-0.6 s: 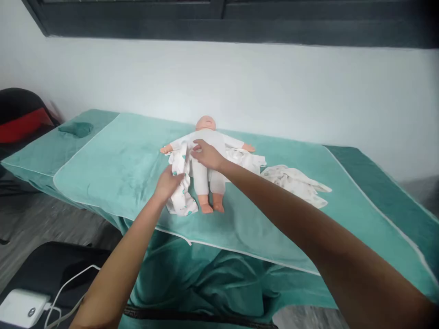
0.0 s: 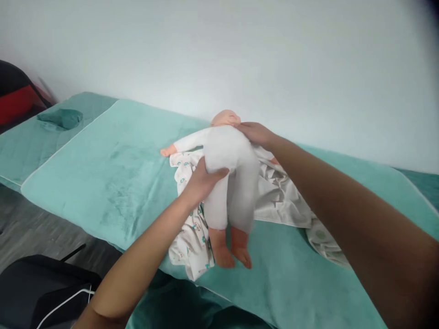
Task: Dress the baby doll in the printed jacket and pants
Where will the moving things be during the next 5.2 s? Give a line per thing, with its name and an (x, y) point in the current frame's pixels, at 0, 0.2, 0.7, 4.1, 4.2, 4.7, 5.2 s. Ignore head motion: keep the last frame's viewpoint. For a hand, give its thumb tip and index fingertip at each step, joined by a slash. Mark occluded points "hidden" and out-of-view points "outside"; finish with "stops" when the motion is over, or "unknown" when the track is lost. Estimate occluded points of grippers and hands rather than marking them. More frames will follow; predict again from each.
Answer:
baby doll: (230, 164) (191, 146) (166, 140) stops
cream printed baby jacket: (326, 244) hidden hidden (379, 239) (379, 232) outside (327, 256)
left hand: (227, 169)/(220, 156) (184, 145)/(184, 142) (175, 187)/(192, 173) outside outside (264, 232)/(266, 230) (285, 254)/(261, 209)
right hand: (232, 125)/(232, 132) (203, 111)/(205, 115) unknown

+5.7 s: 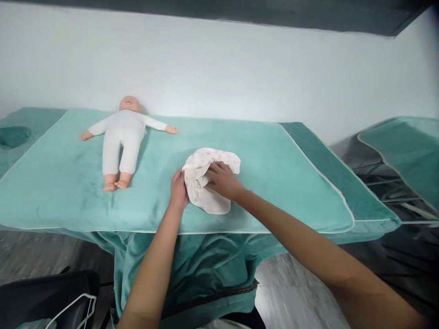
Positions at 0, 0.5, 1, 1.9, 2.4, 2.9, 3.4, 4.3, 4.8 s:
cream printed baby jacket: (209, 180) (221, 176) (221, 168) (155, 188) (173, 177) (173, 193) (196, 196) (163, 187) (174, 184)
cream printed baby pants: hidden hidden hidden (210, 170) (282, 186) (381, 234) stops
left hand: (189, 171)/(189, 170) (181, 169)/(184, 171) (220, 189)/(206, 173) (121, 154)/(134, 147) (180, 178)/(177, 164) (147, 175)/(146, 165) (164, 200)/(155, 166) (185, 159)/(185, 162) (133, 128)/(131, 122)
right hand: (208, 182)/(201, 174) (279, 143)/(279, 147) (242, 129)/(236, 124) (204, 177)/(204, 171) (267, 196)/(274, 188) (191, 171)/(187, 147) (245, 154)/(248, 143) (150, 157)/(145, 112) (190, 179)/(200, 175)

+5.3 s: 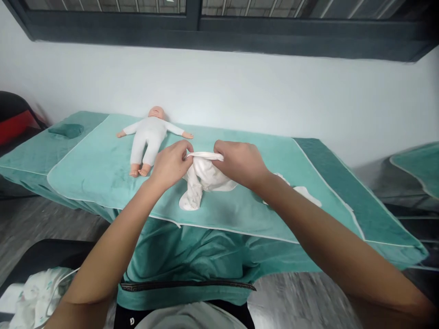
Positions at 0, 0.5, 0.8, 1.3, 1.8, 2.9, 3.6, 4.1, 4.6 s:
cream printed baby jacket: (204, 175) (212, 176) (209, 171) (201, 178) (213, 172) (201, 159) (199, 158) (199, 158) (203, 159)
left hand: (188, 157)/(193, 155) (189, 161)/(197, 156) (179, 158)/(185, 153) (175, 155)/(171, 158) (189, 150)/(176, 152) (218, 168)/(221, 163) (224, 166)/(223, 167) (220, 161)/(224, 163) (231, 172)/(232, 174)
right hand: (213, 159)/(219, 161) (234, 151)/(228, 141) (242, 160)/(226, 152) (239, 164)/(233, 163) (239, 154)/(244, 160) (246, 156)/(252, 155) (240, 153)/(247, 145) (250, 149)/(251, 151) (258, 147)/(260, 148)

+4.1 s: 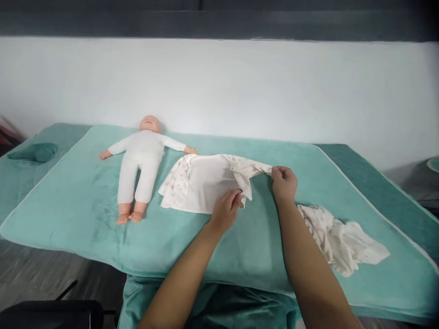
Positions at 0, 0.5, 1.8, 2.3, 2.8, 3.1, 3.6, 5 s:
left hand: (240, 195)/(244, 195) (257, 211)/(257, 210) (243, 203)/(247, 198) (244, 202)/(249, 199) (165, 199)/(165, 192) (169, 198)/(169, 191) (169, 201)/(175, 194) (166, 205)/(172, 195)
right hand: (273, 169)/(272, 170) (285, 167)/(286, 168) (277, 175)/(277, 165) (244, 179)/(242, 170) (245, 179)/(242, 171) (241, 182)/(241, 173) (250, 214)/(240, 206) (255, 206)/(250, 200)

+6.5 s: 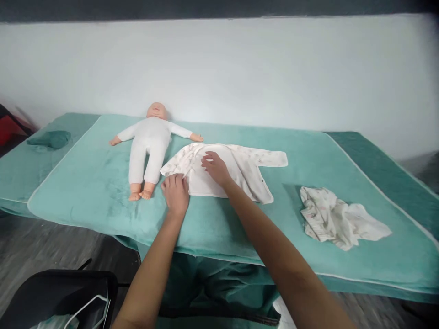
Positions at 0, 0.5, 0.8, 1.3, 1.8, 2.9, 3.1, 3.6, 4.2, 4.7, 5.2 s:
baby doll: (151, 141) (151, 141) (151, 141) (151, 141) (151, 141) (151, 141) (151, 141) (151, 141) (152, 143) (205, 155) (230, 172)
cream printed baby jacket: (219, 170) (223, 169) (224, 169) (224, 170) (224, 170) (224, 170) (224, 169) (210, 171) stops
left hand: (185, 179)/(183, 176) (193, 185)/(194, 178) (195, 188)/(199, 179) (184, 194)/(190, 187) (176, 192)/(180, 189) (181, 190)/(180, 186) (176, 196)/(182, 187) (128, 179)/(122, 173) (140, 145)/(143, 142) (197, 163)/(187, 151) (220, 176)/(213, 168)
right hand: (202, 160)/(204, 153) (195, 159)/(197, 149) (198, 161)/(200, 145) (198, 159)/(199, 146) (201, 163)/(198, 150) (201, 157)/(201, 152) (200, 159)/(198, 155) (175, 136)/(178, 129) (152, 114)/(154, 113) (202, 112)/(202, 106) (227, 134)/(232, 128)

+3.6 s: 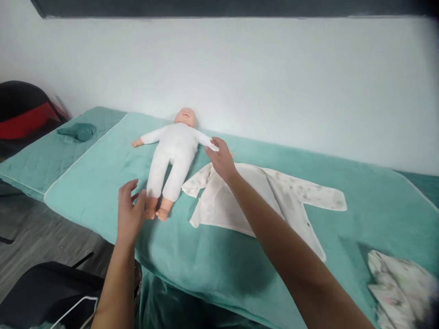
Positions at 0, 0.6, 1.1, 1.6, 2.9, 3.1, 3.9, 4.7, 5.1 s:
baby doll: (176, 151) (176, 152) (248, 186) (271, 207) (279, 218) (276, 216) (276, 210) stops
cream printed baby jacket: (250, 199) (250, 199) (250, 199) (250, 199) (228, 198) (225, 198) (226, 197) (234, 185) (257, 190)
left hand: (145, 191)/(140, 182) (164, 153)/(166, 149) (240, 198)/(221, 174) (260, 213)/(247, 196) (213, 176)/(214, 177) (204, 169)/(203, 169) (218, 177)/(216, 178) (259, 179)/(263, 178) (259, 208)/(262, 197)
right hand: (205, 148)/(209, 139) (183, 118)/(184, 117) (250, 128)/(246, 118) (270, 155)/(274, 148) (227, 169)/(228, 164) (222, 177)/(225, 173) (307, 181)/(298, 184) (278, 186)/(277, 181) (279, 187)/(277, 182)

